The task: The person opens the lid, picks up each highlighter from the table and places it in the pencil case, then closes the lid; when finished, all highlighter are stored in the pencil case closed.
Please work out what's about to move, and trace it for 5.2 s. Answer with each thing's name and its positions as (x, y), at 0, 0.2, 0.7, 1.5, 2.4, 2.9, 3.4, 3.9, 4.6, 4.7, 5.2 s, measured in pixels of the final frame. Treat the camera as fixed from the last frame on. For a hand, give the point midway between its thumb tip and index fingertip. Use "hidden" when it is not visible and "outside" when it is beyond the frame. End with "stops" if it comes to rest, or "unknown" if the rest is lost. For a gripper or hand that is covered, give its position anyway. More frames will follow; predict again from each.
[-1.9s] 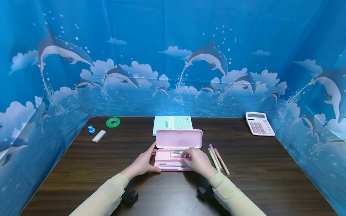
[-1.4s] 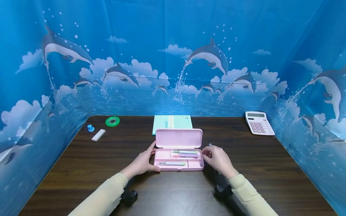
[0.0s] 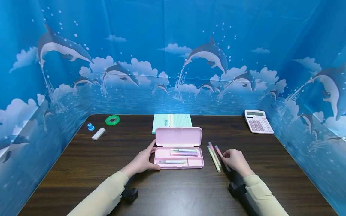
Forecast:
peach-orange highlighter: (222, 158) (222, 157) (221, 153) (198, 153) (173, 158) stops
pink highlighter: (215, 154) (215, 154) (215, 154) (215, 154) (215, 154) (215, 154) (215, 154) (215, 154) (219, 156) (219, 156) (222, 157)
right hand: (219, 159) (219, 158) (219, 155) (197, 155) (172, 159) (174, 156) (193, 152) (207, 153) (214, 155) (215, 155) (218, 157)

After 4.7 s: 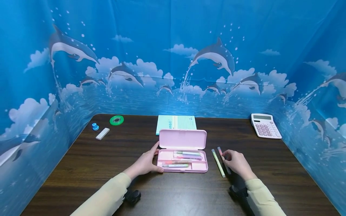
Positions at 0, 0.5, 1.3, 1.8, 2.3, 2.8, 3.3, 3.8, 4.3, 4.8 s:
pink highlighter: (224, 160) (227, 161) (222, 155) (205, 155) (186, 159) (175, 162) stops
right hand: (220, 159) (223, 161) (219, 157) (202, 157) (185, 161) (175, 164) (174, 165) (187, 161) (208, 159) (214, 162)

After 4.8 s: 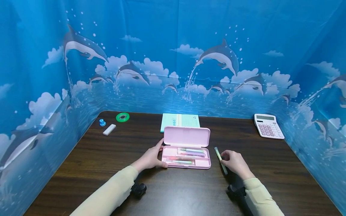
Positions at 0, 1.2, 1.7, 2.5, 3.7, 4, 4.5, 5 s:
pink pencil case: (187, 148) (187, 148) (187, 148) (187, 148) (187, 148) (187, 148) (187, 150) (186, 156)
yellow highlighter: (221, 161) (217, 153) (199, 152) (180, 158) (180, 161) stops
right hand: (217, 160) (216, 156) (199, 154) (175, 158) (206, 146) (203, 147) (203, 144) (204, 147)

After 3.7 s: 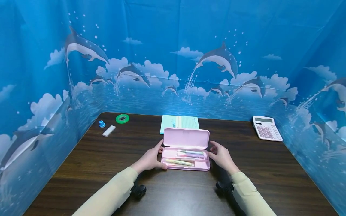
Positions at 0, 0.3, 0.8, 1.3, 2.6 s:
pink pencil case: (186, 150) (186, 150) (186, 151) (186, 157) (187, 158)
right hand: (205, 147) (203, 148) (203, 146) (204, 148) (202, 156)

